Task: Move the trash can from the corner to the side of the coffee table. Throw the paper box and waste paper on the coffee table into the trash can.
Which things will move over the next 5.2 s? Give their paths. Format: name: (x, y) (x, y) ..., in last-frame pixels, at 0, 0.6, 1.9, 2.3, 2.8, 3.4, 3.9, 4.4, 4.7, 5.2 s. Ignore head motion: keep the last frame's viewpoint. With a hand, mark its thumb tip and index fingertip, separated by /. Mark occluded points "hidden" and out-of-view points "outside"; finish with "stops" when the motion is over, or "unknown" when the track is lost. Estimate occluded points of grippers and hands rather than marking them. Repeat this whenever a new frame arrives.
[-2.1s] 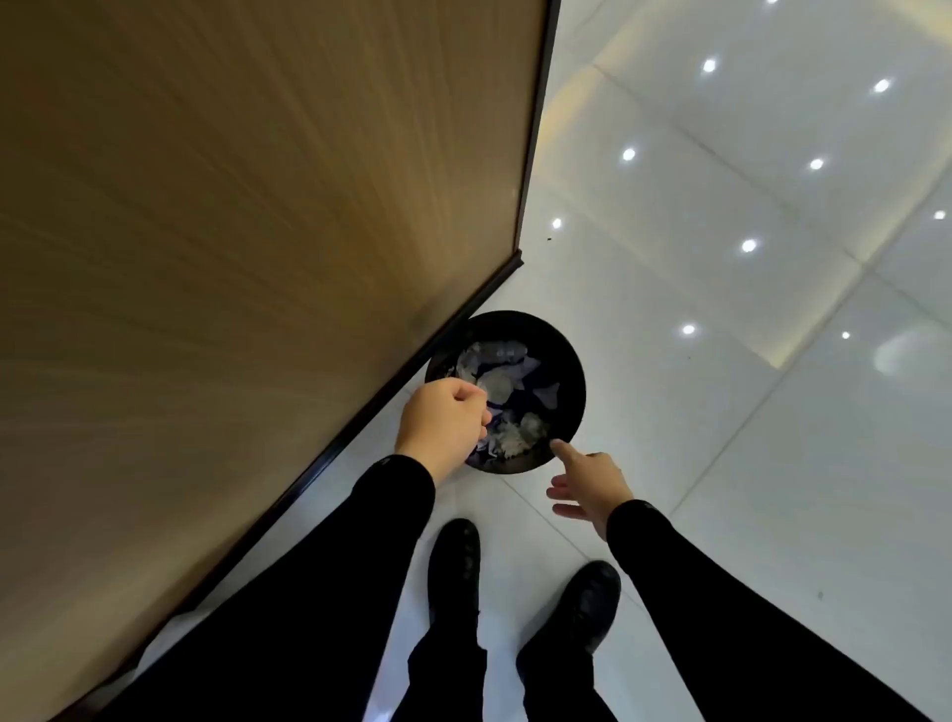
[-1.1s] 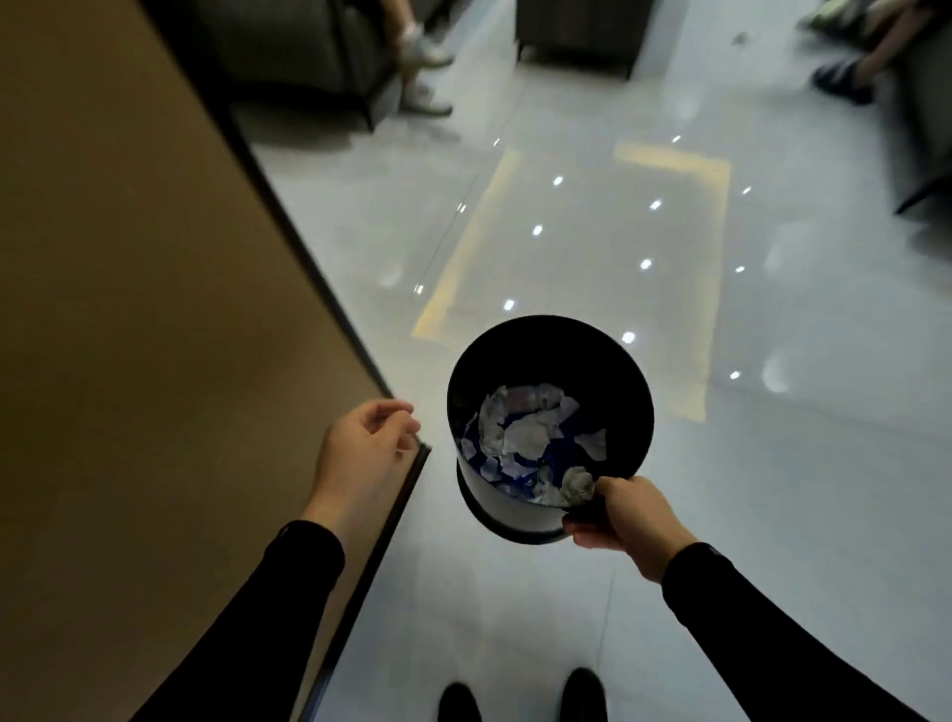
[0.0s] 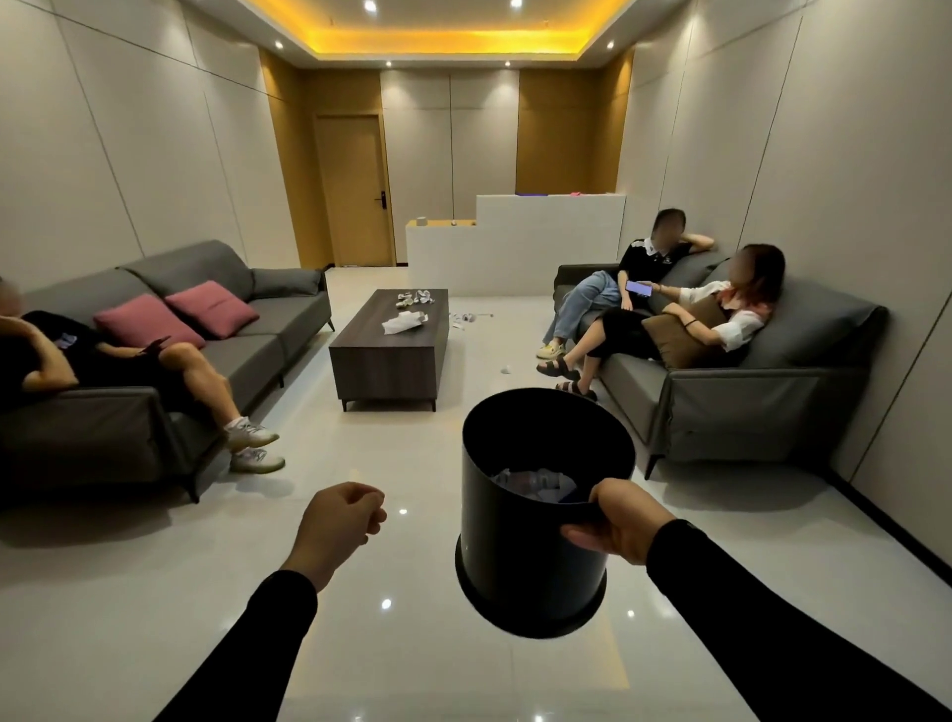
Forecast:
black trash can: (541, 506) (484, 385) (470, 288) (475, 276) (471, 274) (466, 282) (465, 316) (469, 351) stops
left hand: (376, 498)/(387, 503) (396, 367)/(403, 371) (424, 273)/(428, 273) (434, 265)/(438, 265) (438, 262)/(441, 262) (435, 269)/(439, 266) (444, 309)/(446, 308) (454, 337)/(456, 339) (453, 342)/(455, 344) (448, 304)/(450, 304)
right hand: (597, 506)/(577, 499) (518, 382)/(509, 382) (485, 282)/(485, 287) (485, 272)/(482, 273) (479, 266)/(478, 270) (474, 276)/(472, 280) (472, 312)/(470, 314) (474, 345)/(474, 350) (477, 351)/(476, 355) (457, 307)/(454, 305)

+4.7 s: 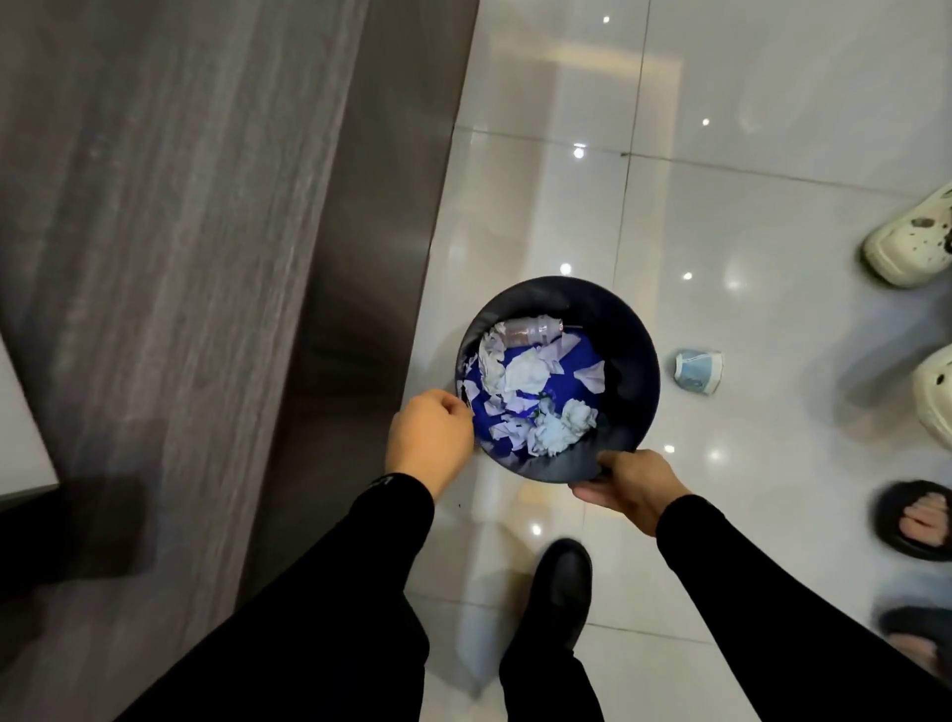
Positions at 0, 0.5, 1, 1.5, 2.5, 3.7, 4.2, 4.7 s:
black trash can: (558, 380) (546, 344) stops
white paper boxes with tissue: (21, 439) (21, 439) (21, 439) (29, 512) (586, 472) (547, 440) stops
left hand: (455, 406)/(470, 419) (391, 123)/(419, 132) outside outside (592, 326)/(596, 351) outside outside outside
right hand: (600, 469)/(587, 462) (537, 143)/(503, 116) outside outside (605, 331)/(547, 347) outside outside outside

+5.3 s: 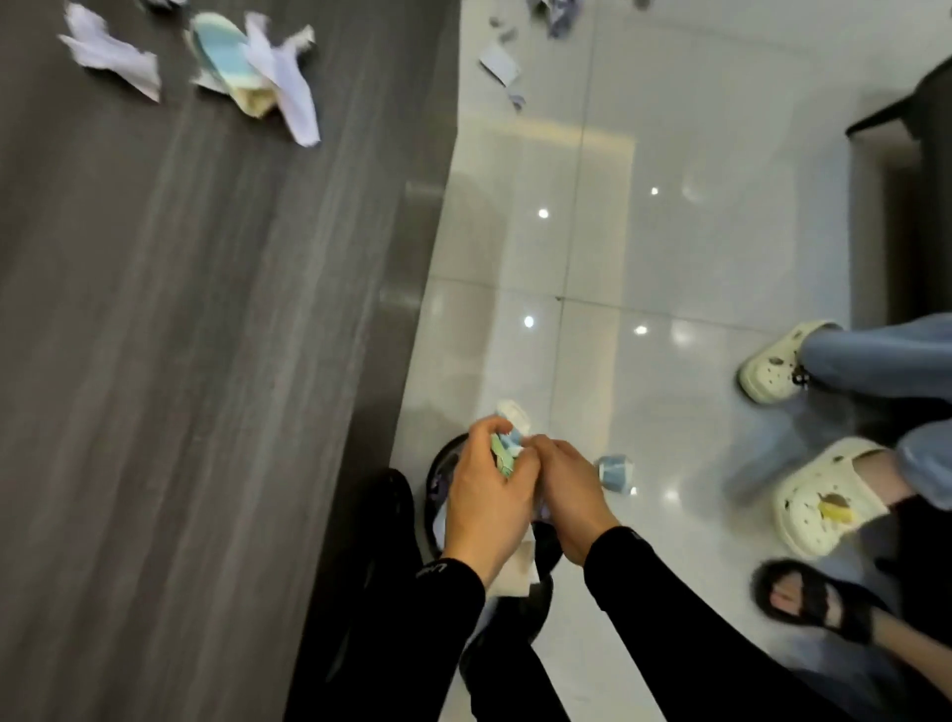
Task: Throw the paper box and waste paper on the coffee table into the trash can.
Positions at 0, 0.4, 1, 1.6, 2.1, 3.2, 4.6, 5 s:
crushed green and blue cups with paper scraps: (509, 438) (513, 491) (499, 447) (499, 447) (499, 447) (499, 447) hidden hidden
crumpled paper strip and ball: (113, 52) (113, 52) (113, 52) (112, 50) (122, 0) (389, 258) hidden hidden
crushed blue cup with white paper: (253, 67) (253, 67) (253, 67) (246, 66) (269, 64) (498, 250) (487, 491) (487, 491)
left hand: (531, 447)/(521, 429) (516, 489)/(510, 473) (357, 202)/(363, 195) outside/(26, 51) outside (401, 207)/(399, 183) (565, 416)/(570, 414) (550, 393)/(552, 391)
right hand: (524, 447)/(508, 452) (536, 500)/(529, 487) (423, 201)/(414, 196) (155, 20)/outside (231, 43)/(246, 23) (471, 230)/(499, 209) (615, 484)/(629, 485) (596, 465)/(622, 481)

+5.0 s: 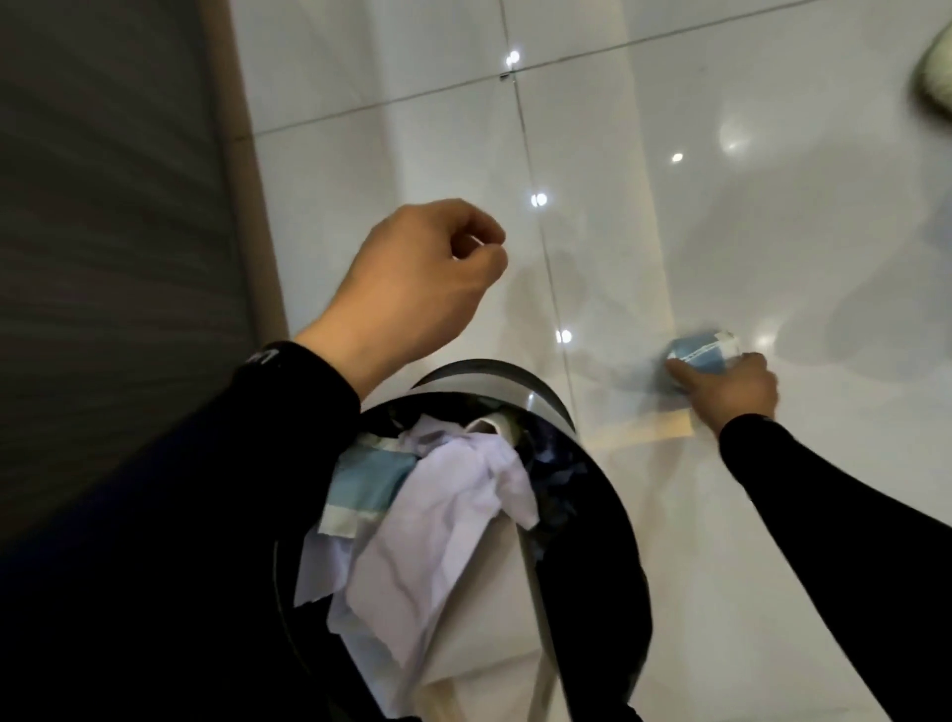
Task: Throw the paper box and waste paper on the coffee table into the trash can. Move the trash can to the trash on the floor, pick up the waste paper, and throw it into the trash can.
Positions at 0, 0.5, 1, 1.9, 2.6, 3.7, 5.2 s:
black trash can: (464, 558) (464, 558) (474, 548) hidden hidden hidden outside
small blue paper cup: (704, 356) (822, 586) (555, 561) hidden hidden hidden hidden
left hand: (502, 245)/(509, 240) (354, 311)/(381, 292) (145, 474)/(200, 441) unknown
right hand: (666, 360)/(722, 371) (744, 609)/(906, 452) (563, 670)/(572, 636) unknown

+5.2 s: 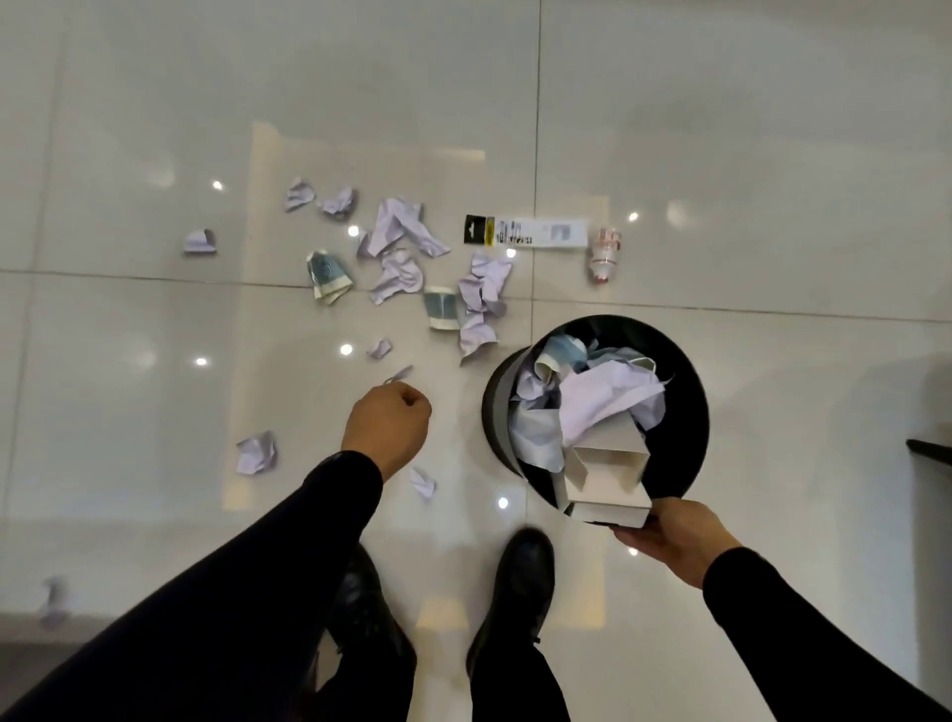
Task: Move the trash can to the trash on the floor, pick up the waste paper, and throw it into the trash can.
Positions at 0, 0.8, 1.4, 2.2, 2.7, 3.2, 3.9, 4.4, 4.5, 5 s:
bunch of waste paper, card and crushed cups: (409, 313) (409, 313) (388, 415) (222, 458) (338, 411) (438, 324) (377, 268) (357, 276) (348, 254) (623, 351)
left hand: (414, 404)/(420, 417) (257, 438)/(273, 434) (287, 445)/(277, 452) (82, 565)/(88, 583) (259, 430)/(258, 431) (391, 389)/(391, 390) (320, 256)/(325, 270) (362, 289)/(364, 288) (353, 281)/(354, 279) (589, 392)/(585, 379)
right hand: (634, 509)/(620, 504) (382, 404)/(373, 404) (369, 428)/(403, 411) (209, 468)/(210, 461) (334, 425)/(337, 411) (426, 331)/(450, 323) (412, 272)/(413, 272) (370, 295)/(374, 287) (366, 286)/(371, 277) (597, 391)/(601, 379)

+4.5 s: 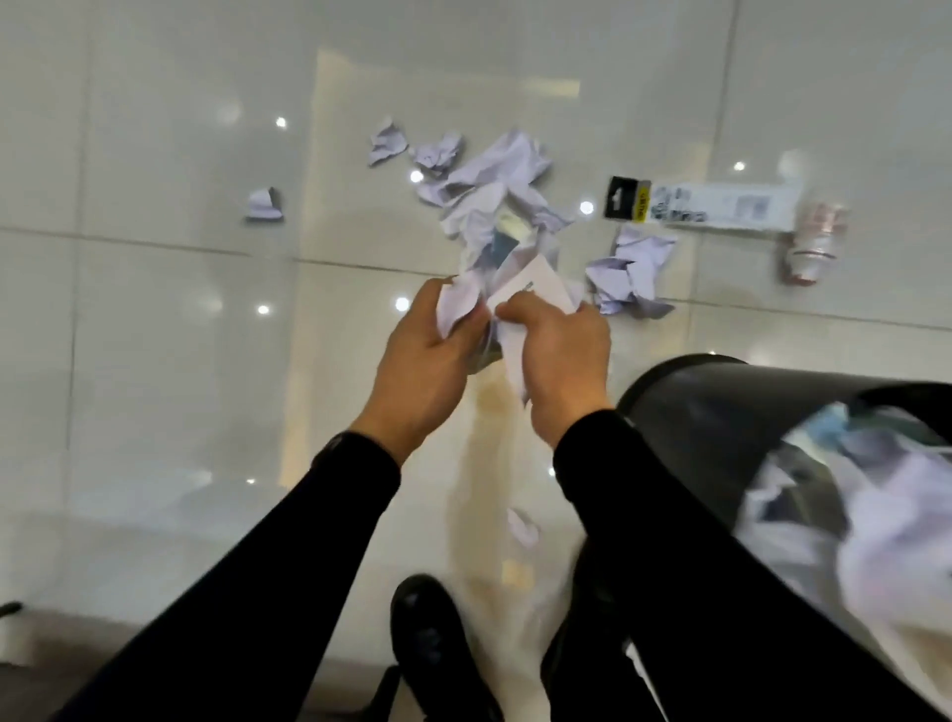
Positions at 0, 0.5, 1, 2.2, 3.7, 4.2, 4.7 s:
bunch of waste paper, card and crushed cups: (506, 275) outside outside hidden hidden hidden hidden
crumpled white paper scraps: (387, 144) (387, 144) (387, 144) (387, 144) (387, 144) (426, 166) (468, 163)
twisted white paper scraps: (503, 167) (503, 167) (503, 167) (503, 167) (503, 167) (505, 207) (461, 242)
left hand: (485, 299)/(485, 295) outside/(946, 543) (851, 500)/(829, 421) unknown
right hand: (502, 307)/(518, 299) outside (913, 504)/(892, 443) unknown

